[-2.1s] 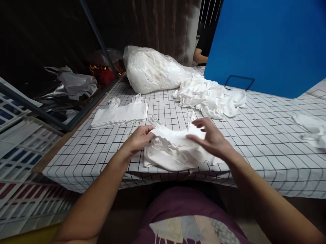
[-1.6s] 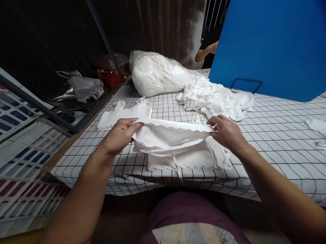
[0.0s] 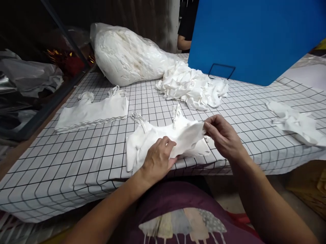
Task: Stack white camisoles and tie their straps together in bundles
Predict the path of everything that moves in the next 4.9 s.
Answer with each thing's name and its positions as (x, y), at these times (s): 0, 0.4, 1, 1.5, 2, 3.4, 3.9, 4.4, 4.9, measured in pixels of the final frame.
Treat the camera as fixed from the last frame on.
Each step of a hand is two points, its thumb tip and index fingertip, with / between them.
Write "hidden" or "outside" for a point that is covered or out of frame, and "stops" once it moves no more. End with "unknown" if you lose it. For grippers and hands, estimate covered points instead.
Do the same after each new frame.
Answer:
white camisole: (176, 140) (174, 146) (174, 155) (162, 112) (158, 132) (165, 123) (175, 98) (157, 130) (155, 111)
left hand: (180, 155)/(177, 146) (153, 131)/(160, 137) (167, 165)/(167, 160) (163, 111)/(183, 88) (158, 119)/(176, 100) (163, 111)/(165, 120) (156, 122)/(153, 120) (127, 92)/(153, 94) (98, 76)/(126, 78)
right hand: (206, 123)/(206, 127) (211, 115)/(213, 119) (188, 123)/(189, 126) (171, 142)/(196, 77) (190, 108)/(177, 118) unknown

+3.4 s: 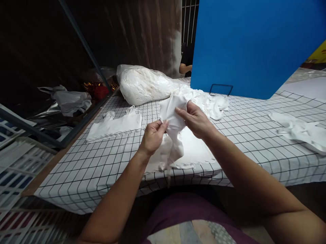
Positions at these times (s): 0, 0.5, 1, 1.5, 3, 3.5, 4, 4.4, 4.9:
white camisole: (173, 129) (180, 111) (167, 135) (166, 120) (159, 140) (165, 140) (156, 129) (187, 155) (188, 155)
left hand: (171, 120)/(173, 127) (166, 129)/(164, 128) (148, 109)/(164, 109) (131, 100)/(146, 100) (157, 106)/(157, 116) (160, 120)/(158, 121) (149, 116)/(149, 114) (170, 155)/(170, 149) (163, 144)/(158, 146)

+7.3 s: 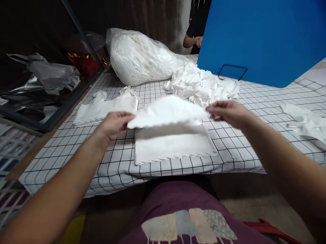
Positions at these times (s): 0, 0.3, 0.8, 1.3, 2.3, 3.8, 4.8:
white camisole: (169, 113) (175, 133) (175, 139) (175, 138) (175, 139) (172, 139) (176, 139)
left hand: (137, 114)/(135, 114) (144, 143)/(140, 143) (144, 147)/(141, 147) (157, 154)/(158, 138) (200, 128)/(199, 122) (198, 130)/(199, 123) (179, 110)/(178, 109)
right hand: (207, 107)/(209, 108) (212, 136)/(213, 138) (214, 141)/(215, 141) (200, 139)/(201, 128) (189, 101)/(190, 102) (240, 129)/(234, 131) (187, 115)/(188, 117)

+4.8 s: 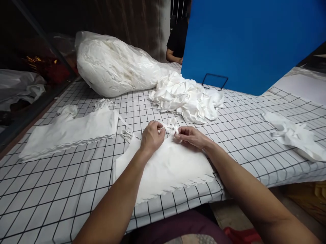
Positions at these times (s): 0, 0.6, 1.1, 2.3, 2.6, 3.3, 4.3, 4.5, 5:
white camisole: (166, 166) (166, 167) (165, 168) (165, 171) (165, 172) stops
left hand: (166, 129)/(165, 127) (179, 141)/(178, 145) (176, 141)/(176, 144) (179, 148)/(177, 149) (176, 149)/(175, 152) stops
right hand: (176, 136)/(178, 137) (179, 124)/(176, 124) unknown

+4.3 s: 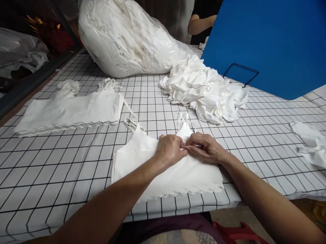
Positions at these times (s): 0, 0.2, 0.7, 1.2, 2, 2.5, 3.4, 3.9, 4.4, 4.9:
white camisole: (167, 171) (167, 172) (167, 172) (167, 172) (168, 172) (169, 170) (174, 167) (170, 173) (156, 174) (156, 185)
left hand: (186, 150)/(183, 151) (186, 150)/(183, 152) (185, 150)/(183, 152) (186, 150)/(184, 151) (188, 150)/(185, 151) (188, 151)/(184, 140) (183, 141)/(194, 133) (155, 150)/(159, 137) (155, 158)/(156, 140) (155, 158)/(157, 140)
right hand: (188, 147)/(192, 150) (189, 147)/(192, 150) (188, 148)/(189, 150) (189, 148)/(191, 151) (189, 143)/(192, 145) (183, 107)/(186, 107) (185, 113)/(183, 114) (166, 109)/(167, 111) (117, 105)/(119, 101) (172, 181)/(160, 166)

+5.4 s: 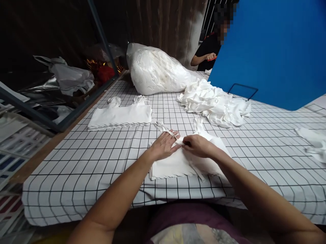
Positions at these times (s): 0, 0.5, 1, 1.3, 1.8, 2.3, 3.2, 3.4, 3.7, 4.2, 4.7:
left hand: (180, 145)/(181, 137) (181, 146)/(180, 133) (181, 146)/(180, 130) (181, 147)/(179, 130) (181, 144)/(178, 124) (163, 128)/(158, 123) (170, 136)/(172, 138) (173, 142)/(172, 140) (175, 145)/(172, 144) (174, 144)/(170, 144) (174, 144)/(173, 144)
right hand: (183, 147)/(188, 150) (207, 156)/(209, 163) (180, 141)/(184, 143) (205, 154)/(205, 159) (187, 126)/(184, 129) (177, 130)/(178, 132) (173, 135)/(171, 135) (175, 135)/(175, 137) (176, 139)/(176, 141) (175, 141)/(175, 142) (182, 142)/(181, 143)

